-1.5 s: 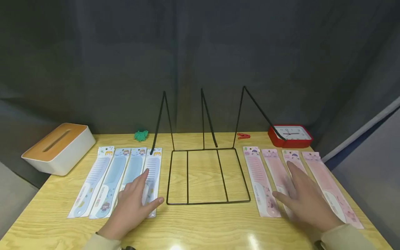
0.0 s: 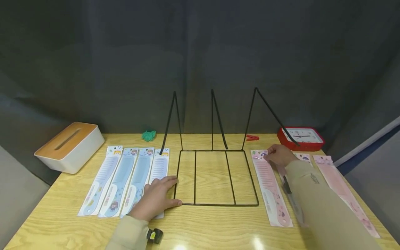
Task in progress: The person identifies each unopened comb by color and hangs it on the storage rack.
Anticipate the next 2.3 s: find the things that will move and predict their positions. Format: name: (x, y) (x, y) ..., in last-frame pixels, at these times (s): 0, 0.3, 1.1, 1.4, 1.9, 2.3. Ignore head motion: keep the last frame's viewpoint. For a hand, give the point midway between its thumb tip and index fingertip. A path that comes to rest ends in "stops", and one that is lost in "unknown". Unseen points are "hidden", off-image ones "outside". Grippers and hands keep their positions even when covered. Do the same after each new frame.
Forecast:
pink wide-tooth comb in packet: (271, 186) (265, 189) (232, 203) (230, 200) (219, 159) (212, 132)

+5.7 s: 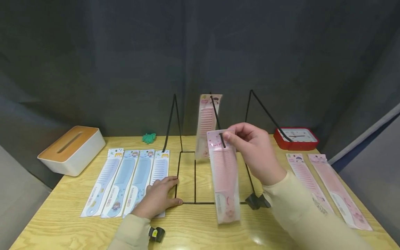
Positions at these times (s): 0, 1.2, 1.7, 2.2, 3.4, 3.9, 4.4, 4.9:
pink fine-tooth comb in packet: (224, 176) (209, 124) (209, 124) (209, 124) (209, 124) (209, 124) (209, 124) hidden
pink wide-tooth comb in packet: (309, 183) (309, 183) (309, 183) (304, 184) (238, 187) (234, 185) (212, 153) (212, 133)
right hand: (230, 134) (238, 125) (288, 150) (298, 158) (232, 151) (235, 145) (226, 119) (223, 104)

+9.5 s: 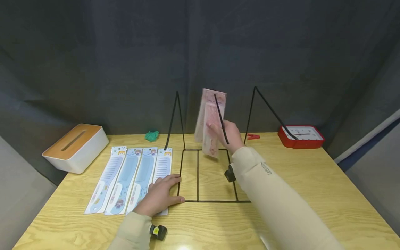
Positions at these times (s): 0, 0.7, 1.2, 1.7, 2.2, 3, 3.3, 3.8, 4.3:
blue wide-tooth comb in packet: (162, 173) (162, 173) (162, 173) (162, 173) (162, 173) (164, 188) (166, 189) (167, 191) (167, 192)
left hand: (190, 186) (190, 186) (189, 186) (191, 189) (187, 181) (174, 161) stops
right hand: (217, 126) (232, 154) (247, 174) (252, 185) stops

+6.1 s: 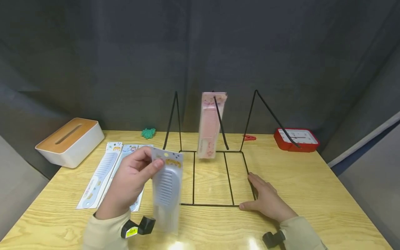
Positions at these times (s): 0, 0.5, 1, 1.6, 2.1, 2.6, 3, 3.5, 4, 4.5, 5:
blue wide-tooth comb in packet: (167, 191) (169, 187) (175, 147) (181, 125) stops
blue fine-tooth comb in packet: (137, 198) (137, 198) (137, 198) (137, 198) (137, 198) (149, 185) (149, 190) (162, 200) (188, 189) (180, 181) (181, 151)
left hand: (169, 161) (171, 155) (176, 122) (170, 114) (156, 148) (160, 154) (162, 154) (162, 156) (162, 156) (168, 149) (175, 120)

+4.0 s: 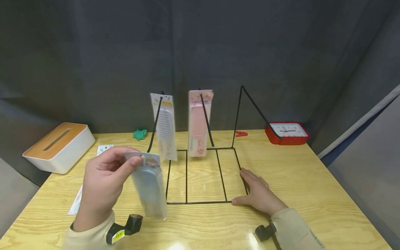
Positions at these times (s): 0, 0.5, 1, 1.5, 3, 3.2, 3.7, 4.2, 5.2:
blue fine-tooth comb in packet: (149, 186) (150, 180) (162, 150) (165, 128) (167, 123) stops
blue fine-tooth comb in packet: hidden hidden hidden hidden (130, 190) (129, 189) (140, 201) (145, 195) (164, 139)
left hand: (148, 157) (155, 149) (162, 120) (163, 105) (145, 159) (150, 157) (153, 164) (155, 155) (166, 109)

